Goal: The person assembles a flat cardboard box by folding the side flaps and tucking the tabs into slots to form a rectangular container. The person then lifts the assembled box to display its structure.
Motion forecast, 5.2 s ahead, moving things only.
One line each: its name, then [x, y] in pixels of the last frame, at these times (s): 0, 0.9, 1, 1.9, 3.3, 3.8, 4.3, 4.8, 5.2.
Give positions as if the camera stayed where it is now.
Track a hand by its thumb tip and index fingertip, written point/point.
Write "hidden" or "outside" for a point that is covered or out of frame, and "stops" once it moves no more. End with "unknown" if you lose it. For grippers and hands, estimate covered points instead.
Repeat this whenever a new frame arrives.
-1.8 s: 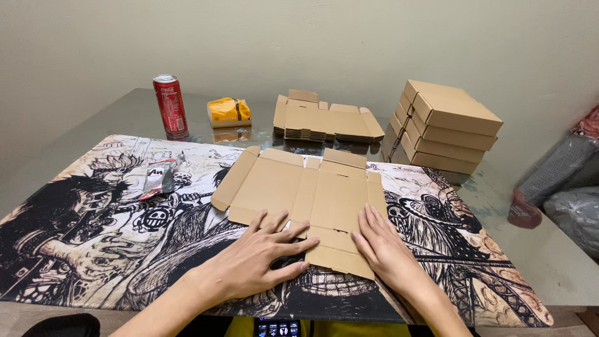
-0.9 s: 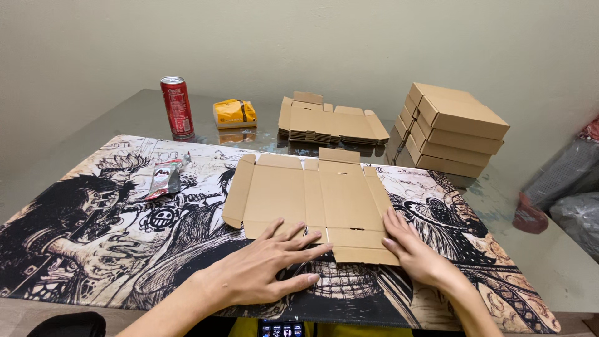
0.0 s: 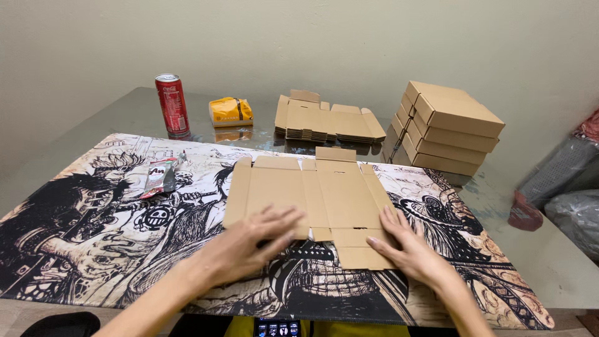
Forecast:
flat brown cardboard box blank: [311, 203] [335, 208] [336, 208] [336, 206] [334, 206] [334, 206] [334, 205] [322, 214] [322, 221]
left hand: [295, 244]/[308, 216] [289, 254]/[292, 217] [289, 254]/[292, 217] [290, 252]/[291, 216] [288, 252]/[291, 217] [289, 252]/[291, 216] [289, 252]/[290, 216] [329, 294]/[295, 277] [298, 255]/[305, 233]
right hand: [370, 248]/[382, 214] [374, 255]/[373, 216] [376, 256]/[373, 219] [383, 243]/[392, 237] [372, 256]/[360, 232] [363, 263]/[351, 237] [359, 265]/[348, 235] [365, 248]/[361, 227] [363, 255]/[357, 226]

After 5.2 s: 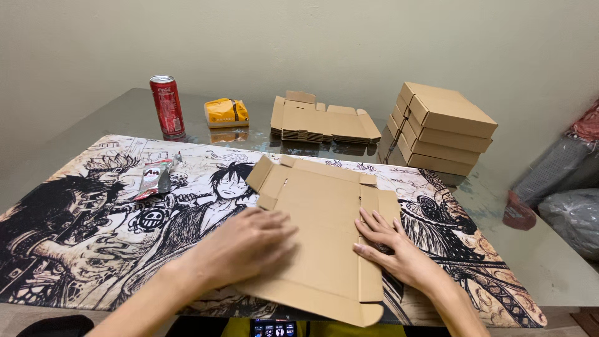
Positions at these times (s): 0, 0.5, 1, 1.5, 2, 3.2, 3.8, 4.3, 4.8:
flat brown cardboard box blank: [318, 221] [316, 219] [314, 214] [318, 210] [319, 209] [311, 204] [320, 222] stops
left hand: [294, 255]/[301, 234] [279, 244]/[283, 210] [275, 240]/[280, 209] [285, 252]/[283, 212] [287, 261]/[288, 224] [328, 303]/[298, 235] [288, 247]/[294, 230] [278, 246]/[286, 211] [278, 247]/[287, 213]
right hand: [359, 255]/[353, 226] [361, 248]/[356, 218] [364, 242]/[355, 224] [368, 242]/[357, 221] [368, 247]/[360, 226] [377, 243]/[379, 218] [389, 237]/[377, 217] [357, 246]/[365, 218] [305, 246]/[303, 215]

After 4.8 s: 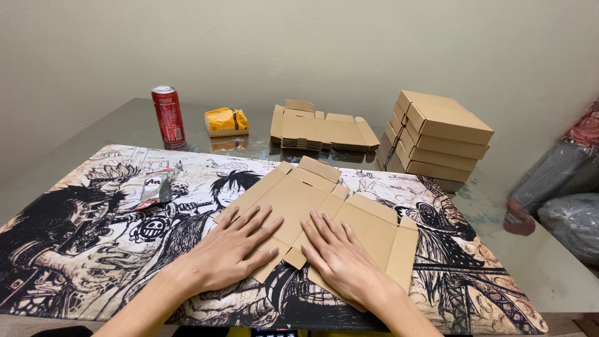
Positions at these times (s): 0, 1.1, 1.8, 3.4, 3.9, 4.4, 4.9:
left hand: [278, 256]/[286, 221] [278, 260]/[280, 217] [248, 273]/[264, 217] outside/[498, 289] [286, 236]/[298, 214] [256, 239]/[251, 205] [255, 234]/[247, 204]
right hand: [304, 255]/[302, 224] [349, 263]/[336, 237] [362, 250]/[356, 226] [363, 248]/[357, 225] [362, 249]/[357, 225] [362, 249]/[357, 226] [421, 242]/[400, 219]

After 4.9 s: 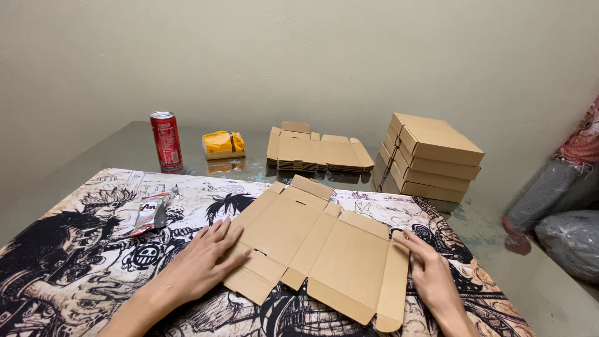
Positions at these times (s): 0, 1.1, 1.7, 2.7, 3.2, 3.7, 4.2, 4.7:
flat brown cardboard box blank: [314, 247] [324, 219] [328, 205] [316, 227] stops
left hand: [249, 260]/[242, 228] [214, 220]/[215, 196] [253, 260]/[259, 217] [264, 265]/[262, 242] [263, 269]/[261, 248] [264, 269]/[260, 256] [264, 272]/[268, 262] [264, 271]/[268, 259]
right hand: [417, 266]/[395, 242] [424, 245]/[428, 231] [428, 233]/[421, 230] [390, 261]/[395, 250] [397, 262]/[400, 262] [392, 266]/[396, 261] [386, 269]/[388, 259] [388, 269]/[389, 252]

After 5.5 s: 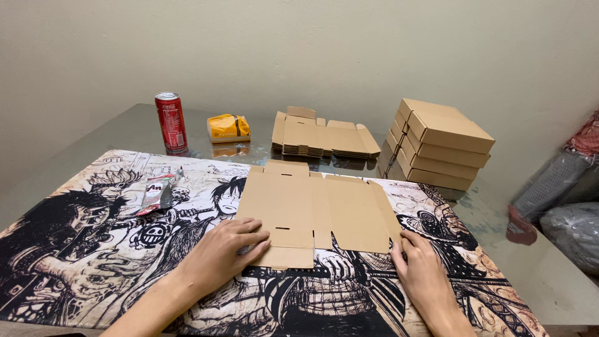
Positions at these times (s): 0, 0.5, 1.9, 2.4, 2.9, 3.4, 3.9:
right hand: [393, 253]/[396, 245] [391, 253]/[397, 236] [394, 250]/[396, 244] [391, 251]/[396, 240] [391, 251]/[396, 239] [387, 249]/[384, 238] [386, 251]/[387, 243]

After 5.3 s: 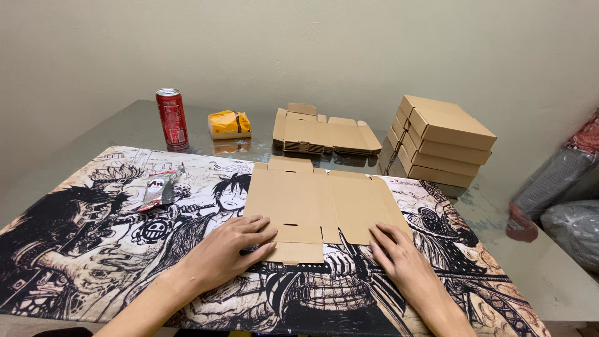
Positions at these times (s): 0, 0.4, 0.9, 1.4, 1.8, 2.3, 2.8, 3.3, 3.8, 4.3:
left hand: [273, 254]/[280, 238] [279, 259]/[285, 249] [276, 259]/[285, 244] [277, 263]/[285, 243] [278, 265]/[286, 243] [278, 267]/[287, 243] [278, 266]/[289, 243] stops
right hand: [372, 252]/[370, 233] [373, 252]/[371, 234] [362, 253]/[358, 232] [352, 251]/[352, 231] [348, 251]/[345, 234] [339, 253]/[336, 232] [326, 264]/[319, 244] [324, 270]/[313, 246] [324, 270]/[312, 245] [324, 277]/[315, 254]

